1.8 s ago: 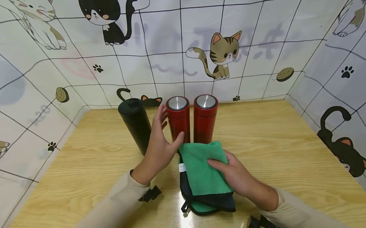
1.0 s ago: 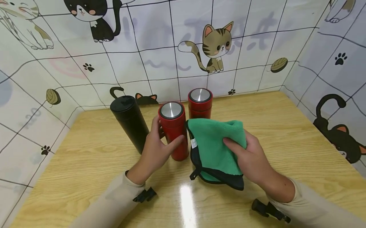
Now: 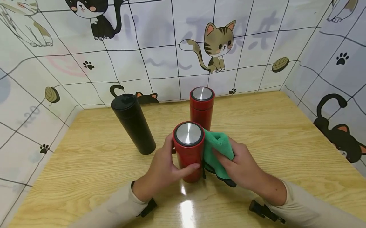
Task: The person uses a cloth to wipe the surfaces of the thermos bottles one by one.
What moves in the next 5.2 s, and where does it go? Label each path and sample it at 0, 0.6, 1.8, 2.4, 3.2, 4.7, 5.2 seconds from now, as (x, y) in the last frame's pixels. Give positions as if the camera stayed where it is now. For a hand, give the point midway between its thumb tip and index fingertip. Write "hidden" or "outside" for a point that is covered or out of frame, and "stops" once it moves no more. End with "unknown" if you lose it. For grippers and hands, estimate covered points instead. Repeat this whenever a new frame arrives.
right hand: (212, 142) (208, 146) (211, 144) (212, 143) (214, 143) (211, 150) (210, 150)

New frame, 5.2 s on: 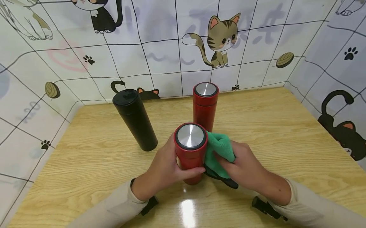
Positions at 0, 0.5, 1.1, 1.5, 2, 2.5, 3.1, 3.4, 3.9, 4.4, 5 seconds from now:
green and black cloth: (220, 156) (221, 155) (221, 153) (221, 153) (222, 151) (223, 150) (223, 151) (223, 150) stops
right hand: (213, 147) (215, 145) (216, 144) (216, 143) (218, 143) (218, 142) (218, 141) (219, 142) stops

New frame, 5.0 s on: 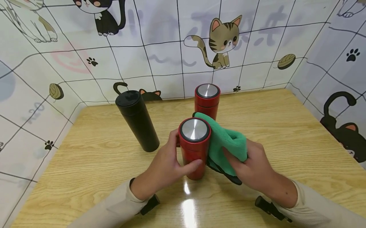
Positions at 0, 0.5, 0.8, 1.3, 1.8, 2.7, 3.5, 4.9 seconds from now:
green and black cloth: (225, 148) (224, 149) (224, 150) (224, 149) (223, 149) (220, 152) (220, 154) (222, 155)

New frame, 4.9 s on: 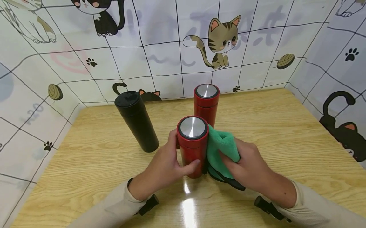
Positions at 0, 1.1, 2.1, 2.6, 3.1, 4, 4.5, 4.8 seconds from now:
green and black cloth: (221, 155) (222, 157) (219, 162) (221, 161) (221, 160) (225, 152) (218, 143) (215, 148)
red thermos with silver lid: (193, 146) (191, 146) (191, 145) (194, 147) (194, 149) (190, 158) (188, 159) (185, 158)
left hand: (195, 145) (196, 145) (191, 142) (195, 146) (200, 148) (202, 154) (199, 156) (195, 152)
right hand: (220, 143) (221, 150) (219, 151) (218, 149) (217, 149) (222, 141) (220, 140) (223, 148)

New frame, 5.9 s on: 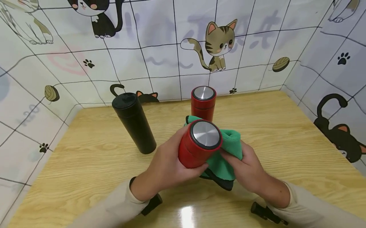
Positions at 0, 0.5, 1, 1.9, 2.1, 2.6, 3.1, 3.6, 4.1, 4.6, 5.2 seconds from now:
green and black cloth: (224, 155) (217, 162) (210, 177) (218, 172) (216, 173) (215, 174) (215, 173) (215, 174) (235, 161) (239, 149) (237, 138)
red thermos with silver lid: (193, 150) (188, 143) (176, 141) (173, 127) (172, 121) (167, 120) (167, 118) (164, 116) stops
red thermos with silver lid: (203, 107) (203, 107) (203, 107) (203, 107) (203, 107) (203, 107) (203, 107) (203, 107) (203, 107) (201, 115) (202, 133)
left hand: (204, 146) (199, 136) (186, 137) (180, 119) (179, 114) (172, 112) (167, 107) (179, 118) (199, 112) (201, 110) (199, 130)
right hand: (219, 143) (210, 145) (207, 150) (213, 150) (213, 151) (212, 152) (212, 152) (212, 153) (229, 142) (240, 127) (242, 118)

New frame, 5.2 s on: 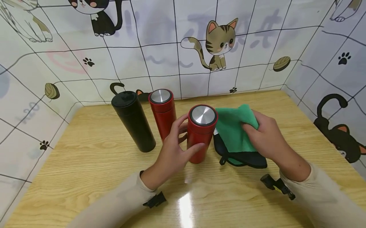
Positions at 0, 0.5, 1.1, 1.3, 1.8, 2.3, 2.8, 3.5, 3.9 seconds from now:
green and black cloth: (236, 137) (227, 140) (220, 154) (223, 147) (223, 146) (222, 147) (223, 145) (221, 150) (220, 154)
red thermos with silver lid: (201, 133) (196, 142) (194, 144) stops
left hand: (199, 130) (194, 137) stops
right hand: (242, 117) (230, 125) (215, 141) (218, 136) (218, 137) (218, 136) (219, 136) (218, 138) (215, 140)

